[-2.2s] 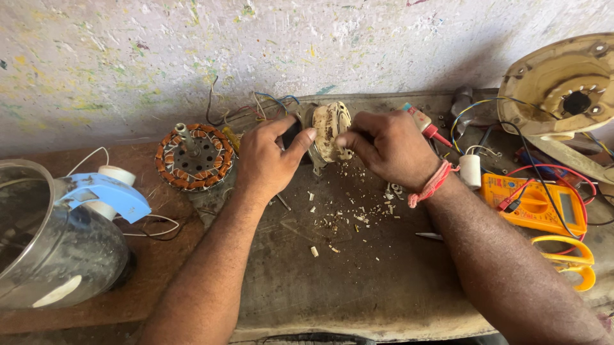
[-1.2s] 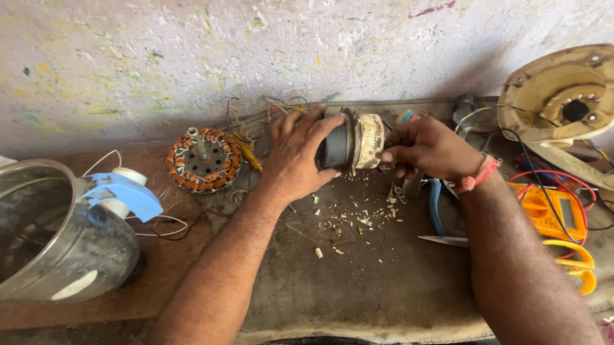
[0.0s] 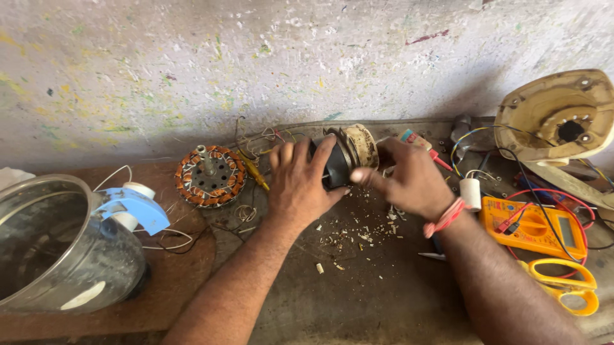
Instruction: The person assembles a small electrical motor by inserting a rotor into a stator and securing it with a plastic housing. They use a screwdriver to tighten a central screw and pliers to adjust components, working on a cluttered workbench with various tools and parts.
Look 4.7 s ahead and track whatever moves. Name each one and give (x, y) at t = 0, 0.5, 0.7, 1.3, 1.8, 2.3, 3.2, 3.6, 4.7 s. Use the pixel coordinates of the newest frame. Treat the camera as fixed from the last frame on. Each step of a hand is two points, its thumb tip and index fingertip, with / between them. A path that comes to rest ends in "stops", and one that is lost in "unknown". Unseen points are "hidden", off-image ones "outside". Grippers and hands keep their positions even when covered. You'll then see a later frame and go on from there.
motor stator in black housing with wires: (335, 163) (347, 161) (353, 167) (356, 179) (354, 186) (356, 177) (349, 168) (315, 157) (330, 172)
cream motor cover with rotor and shaft: (360, 147) (357, 138) (359, 141) (357, 150) (349, 154) (349, 143) (351, 156) (352, 161) (341, 131)
left hand: (342, 198)/(330, 138) (357, 206)/(338, 132) (359, 206)/(338, 145) (343, 210)/(334, 134) (345, 210)/(328, 139) (353, 206)/(333, 141) (331, 172)/(338, 148) (275, 149)/(330, 137) (306, 179)/(313, 134)
right hand: (355, 176)/(377, 152) (340, 187)/(375, 133) (350, 191)/(372, 129) (372, 204)/(364, 137) (369, 207)/(363, 135) (376, 206)/(362, 133) (376, 169)/(365, 146) (372, 153)/(362, 155) (406, 173)/(370, 132)

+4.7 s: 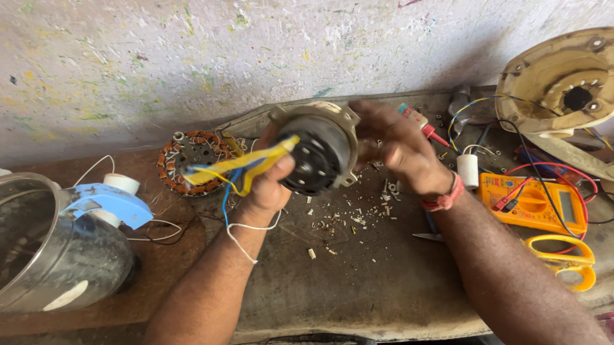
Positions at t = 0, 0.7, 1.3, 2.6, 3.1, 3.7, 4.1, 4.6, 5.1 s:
motor stator in black housing with wires: (313, 154) (333, 165) (341, 172) (348, 179) (377, 215) (383, 216) (387, 221) (365, 202) (360, 197)
cream motor cover with rotor and shaft: (323, 108) (337, 130) (340, 142) (346, 146) (380, 174) (388, 178) (394, 184) (366, 163) (359, 160)
blue-handled long-nose pliers: (431, 222) (431, 222) (431, 222) (435, 181) (451, 156) (431, 112) (417, 130) (450, 156) (456, 137)
left hand: (285, 164)/(294, 113) (304, 173)/(304, 106) (342, 198)/(330, 112) (350, 185)/(337, 133) (372, 222)/(377, 178) (362, 217)/(387, 192) (359, 210)/(393, 196) (367, 209)/(356, 150) (361, 207)/(349, 146)
right hand: (392, 153)/(355, 109) (351, 192)/(358, 110) (348, 191)/(339, 116) (425, 205)/(449, 197) (461, 174)/(457, 159) (434, 128)/(427, 99) (434, 139)/(419, 118) (450, 174)/(453, 137) (456, 157)/(459, 123)

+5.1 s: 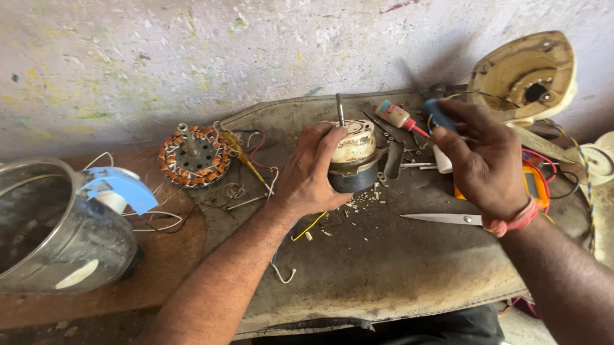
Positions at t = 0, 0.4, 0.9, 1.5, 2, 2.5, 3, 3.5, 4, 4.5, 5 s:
motor stator in black housing with wires: (354, 175) (336, 179) (341, 169) (344, 176) (345, 176) (344, 175) (344, 176) (345, 174) (345, 174) (332, 168) (332, 171)
cream motor cover with rotor and shaft: (352, 142) (342, 149) (366, 171) (366, 172) (366, 172) (366, 172) (366, 173) (367, 171) (367, 170) (336, 140) (336, 144)
blue-handled long-nose pliers: (435, 109) (403, 169) (408, 189) stops
left hand: (354, 187)/(343, 128) (335, 191)/(339, 130) (330, 166)/(380, 166) (337, 171)/(385, 170) (338, 174)/(385, 171) (335, 173)/(385, 172) (330, 171)/(383, 173) (334, 172)/(386, 171) (331, 172)/(386, 170) (325, 184)/(329, 120) (325, 185)/(331, 121)
right hand: (436, 132)/(437, 104) (410, 195)/(411, 169) (402, 172)/(402, 160) (398, 172)/(409, 169) (398, 169)/(415, 172) (398, 171)/(414, 172) (399, 172)/(413, 172) (406, 174)/(404, 155) (404, 167)/(410, 157) (359, 204)/(374, 123) (348, 197)/(354, 130)

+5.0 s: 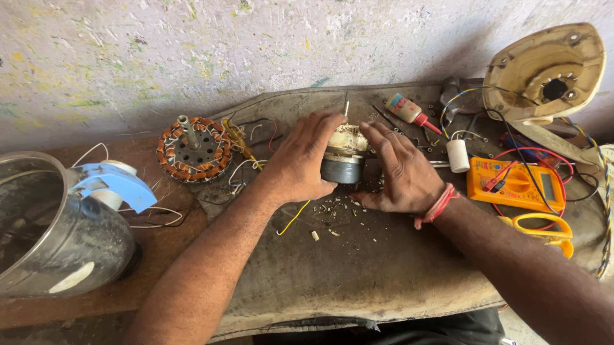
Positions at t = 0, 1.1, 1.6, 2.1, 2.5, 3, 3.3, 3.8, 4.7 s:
motor stator in black housing with wires: (342, 170) (347, 169) (334, 167) (332, 161) (339, 162) (342, 163) (341, 163) (342, 164) (346, 161)
cream motor cover with rotor and shaft: (347, 141) (364, 154) (356, 151) (356, 146) (358, 154) (360, 155) (360, 155) (362, 154) (370, 154)
left hand: (333, 184)/(343, 117) (366, 191)/(355, 122) (356, 186)/(348, 120) (355, 180)/(348, 110) (356, 191)/(351, 108) (357, 195)/(356, 115) (361, 195)/(355, 113) (363, 197)/(352, 107) (362, 197)/(354, 107)
right hand: (357, 197)/(368, 128) (412, 186)/(395, 164) (459, 155)/(454, 149) (420, 163)/(433, 135) (367, 190)/(359, 120) (362, 189)/(352, 131) (361, 194)/(354, 124) (368, 193)/(361, 114) (379, 186)/(373, 114)

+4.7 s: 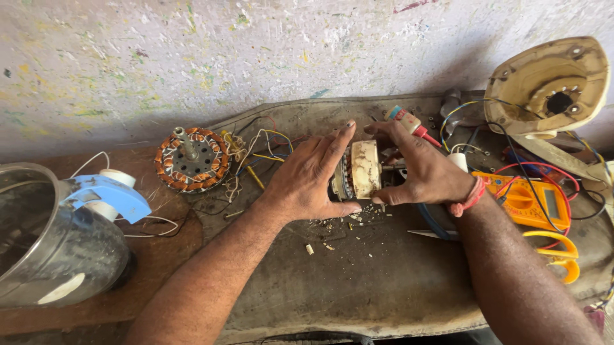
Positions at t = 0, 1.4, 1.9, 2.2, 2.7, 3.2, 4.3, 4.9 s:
motor stator in black housing with wires: (341, 176) (336, 176) (339, 170) (326, 168) (312, 171) (308, 162) stops
cream motor cover with rotor and shaft: (366, 169) (362, 167) (378, 160) (401, 150) (417, 123) (396, 126) (387, 128) (387, 128)
blue-handled long-nose pliers: (432, 219) (432, 219) (432, 219) (432, 219) (432, 219) (432, 219) (432, 219) (408, 189)
left hand: (358, 212)/(348, 122) (353, 207)/(347, 128) (350, 206)/(341, 127) (325, 212)/(330, 130) (293, 207)/(316, 134) (293, 182)/(299, 115) (289, 129)/(282, 121) (294, 129)/(284, 146)
right hand: (375, 201)/(369, 128) (379, 159)/(388, 179) (396, 148)/(404, 171) (422, 136)/(417, 155) (439, 113)/(418, 129) (420, 118)/(398, 132) (414, 149)/(438, 148) (423, 211)/(432, 192)

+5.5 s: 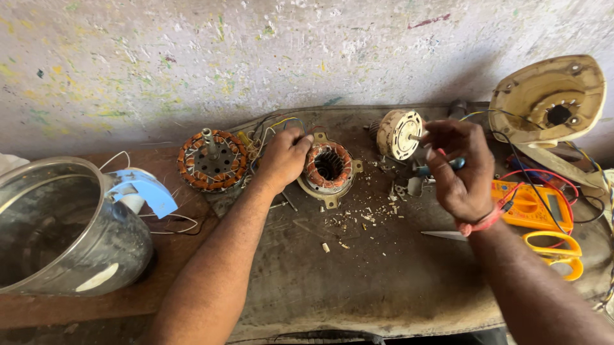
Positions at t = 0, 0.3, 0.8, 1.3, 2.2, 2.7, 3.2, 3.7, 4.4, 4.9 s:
blue-handled long-nose pliers: (434, 170) (432, 181) (414, 255) (409, 247) (407, 258) (403, 248) (453, 196) (365, 171) (348, 164) (348, 163)
right hand: (433, 152)/(434, 135) (475, 150)/(441, 157) (389, 259)/(408, 245) (385, 240)/(411, 232) (404, 260)/(404, 246) (391, 251)/(394, 233) (437, 178)/(433, 174) (378, 165)/(365, 156) (356, 163)/(348, 155) (358, 166)/(356, 158)

